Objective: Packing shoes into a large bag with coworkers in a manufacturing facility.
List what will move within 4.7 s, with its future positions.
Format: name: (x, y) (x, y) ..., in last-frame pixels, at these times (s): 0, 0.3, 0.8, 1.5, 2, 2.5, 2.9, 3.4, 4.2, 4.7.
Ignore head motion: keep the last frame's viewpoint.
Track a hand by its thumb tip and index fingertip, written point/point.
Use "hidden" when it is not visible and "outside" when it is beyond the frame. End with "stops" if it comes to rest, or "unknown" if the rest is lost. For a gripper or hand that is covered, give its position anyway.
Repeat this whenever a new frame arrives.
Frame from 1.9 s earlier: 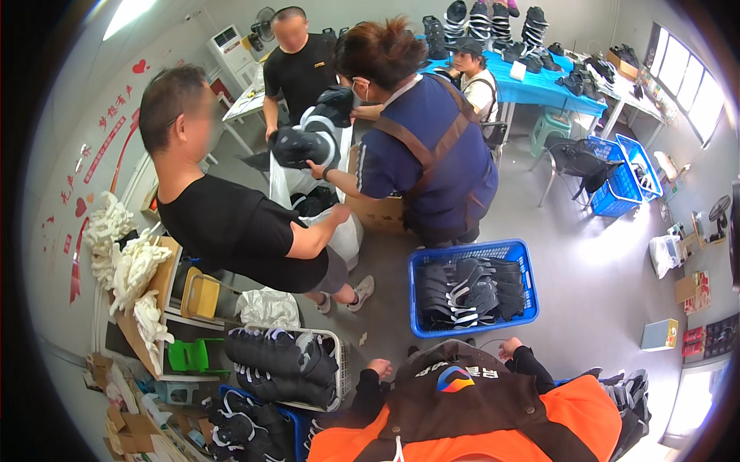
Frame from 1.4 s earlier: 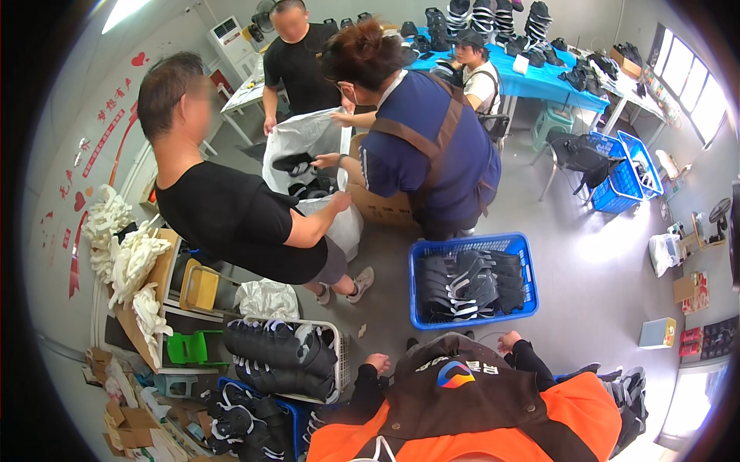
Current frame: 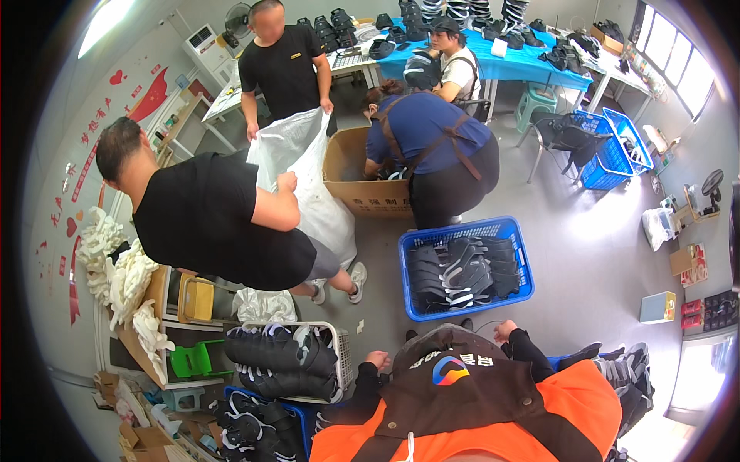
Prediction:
left hand: (388, 349)/(390, 352) (390, 351)/(393, 356) (381, 355)/(384, 358) (320, 341)/(322, 337) (400, 378)/(397, 370) (280, 375)/(281, 369) (287, 397)/(290, 390) (297, 386)/(300, 381) (318, 304)/(324, 301) (330, 307)/(335, 304)
right hand: (493, 326)/(493, 331) (493, 324)/(493, 327) (495, 310)/(493, 313) (474, 303)/(477, 305) (477, 302)/(478, 300) (473, 296)/(475, 295) (464, 295)/(464, 296) (466, 298)/(472, 298) (489, 320)/(490, 326) (491, 319)/(491, 325)

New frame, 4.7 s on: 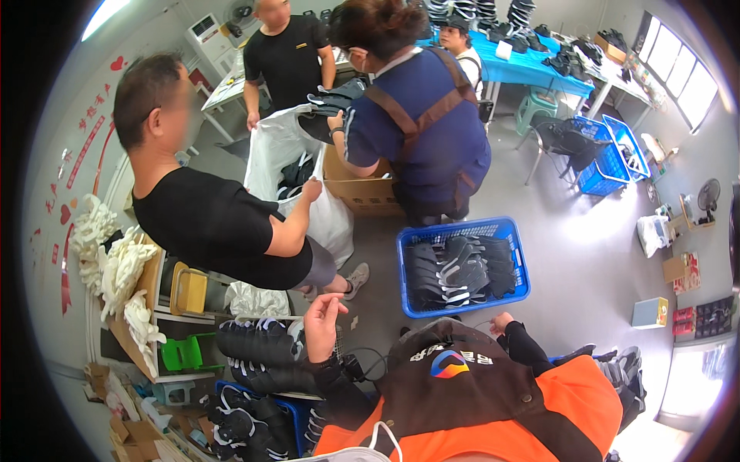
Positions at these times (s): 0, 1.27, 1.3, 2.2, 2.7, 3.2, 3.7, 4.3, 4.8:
left hand: (335, 297)/(341, 294) (335, 301)/(340, 298) (334, 301)/(340, 298) (337, 297)/(343, 296) (340, 298)/(346, 296) (342, 297)/(348, 295) (352, 293)/(357, 290) (554, 255)/(555, 256) (612, 213)/(612, 215)
right hand: (489, 317)/(489, 323) (487, 313)/(488, 320) (486, 312)/(487, 319) (484, 316)/(485, 325) (483, 320)/(486, 324) (485, 314)/(485, 321) (493, 316)/(495, 322) (612, 279)/(609, 279) (633, 149)/(629, 131)

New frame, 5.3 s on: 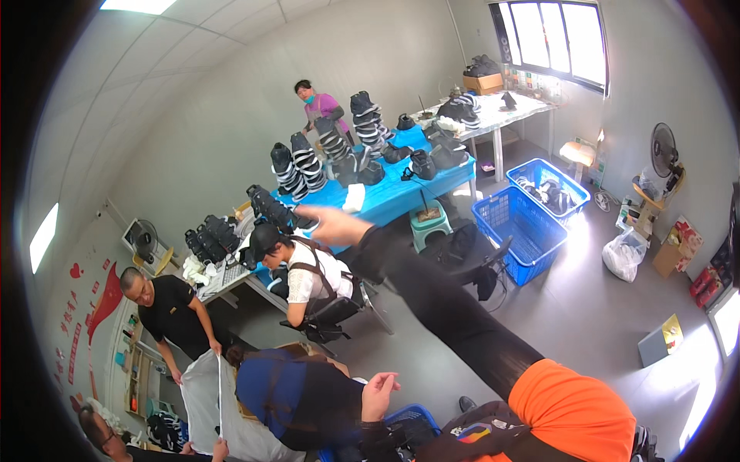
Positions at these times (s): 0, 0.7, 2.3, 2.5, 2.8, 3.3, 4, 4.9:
left hand: (392, 374)/(397, 372) (384, 326)/(387, 325) (435, 331)/(431, 326) (440, 325)/(436, 319) (441, 331)/(439, 325) (479, 336)/(476, 330) (535, 260)/(531, 259) (571, 248)/(570, 262)
right hand: (315, 225)/(309, 205) (383, 225)/(380, 219) (410, 114)/(410, 80) (498, 116)/(508, 112) (476, 156)/(478, 157) (464, 198)/(452, 177) (544, 195)/(539, 194) (570, 262)/(559, 267)

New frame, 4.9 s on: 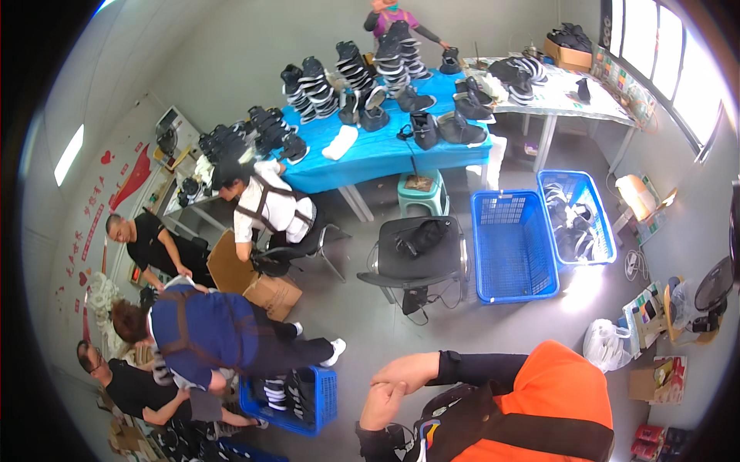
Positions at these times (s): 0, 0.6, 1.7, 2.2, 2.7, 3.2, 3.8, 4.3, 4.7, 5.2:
left hand: (404, 381)/(401, 387) (345, 408)/(341, 398) (279, 392)/(292, 403) (255, 435)/(266, 441) (243, 435)/(256, 440) (250, 426)/(263, 432) stops
right hand: (393, 390)/(378, 383) (282, 306)/(287, 300) (288, 405)/(277, 405) (261, 440)/(251, 436) (256, 439)/(248, 435) (255, 433)/(248, 429) stops

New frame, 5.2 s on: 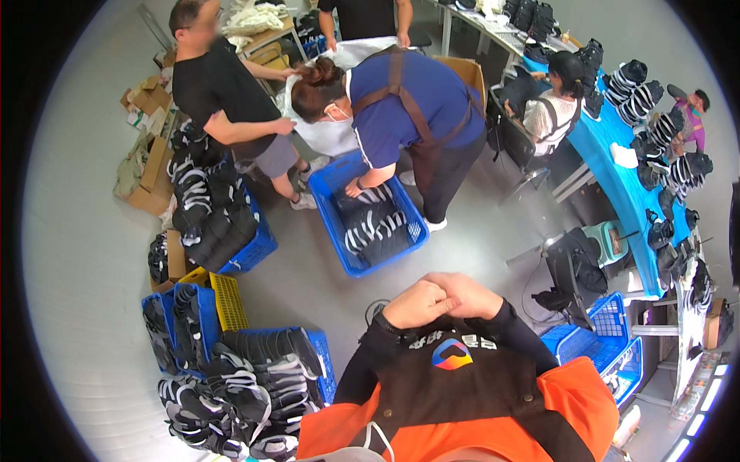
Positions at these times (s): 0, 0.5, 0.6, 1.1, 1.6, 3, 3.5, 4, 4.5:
right hand: (436, 300)/(425, 282) (439, 301)/(429, 285) (440, 302)/(429, 285) (441, 302)/(431, 285) (440, 303)/(428, 286) (446, 300)/(435, 286) (453, 298)/(442, 283) (451, 301)/(440, 285) (445, 306)/(433, 291)

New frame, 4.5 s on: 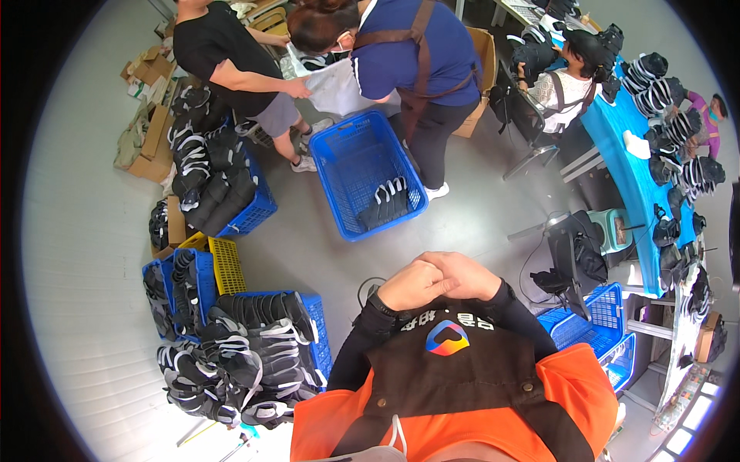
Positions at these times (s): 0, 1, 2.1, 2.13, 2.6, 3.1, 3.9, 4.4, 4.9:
blue plastic basket: (367, 176) (367, 176) (367, 176) (367, 176) (367, 176) (367, 176) (391, 224) (466, 366) (513, 452)
left hand: (457, 281)/(435, 286) (450, 287)/(430, 291) (448, 282)/(428, 288) (448, 282)/(428, 288) (444, 281)/(426, 285) (342, 242)/(341, 241) (384, 282)/(386, 272) (411, 389)/(418, 383) (433, 440)/(445, 442)
right hand: (432, 280)/(420, 263) (425, 286)/(414, 268) (423, 283)/(413, 266) (423, 283)/(413, 266) (419, 281)/(409, 264) (416, 245)/(417, 237) (420, 338)/(423, 338) (487, 376)/(490, 378) outside

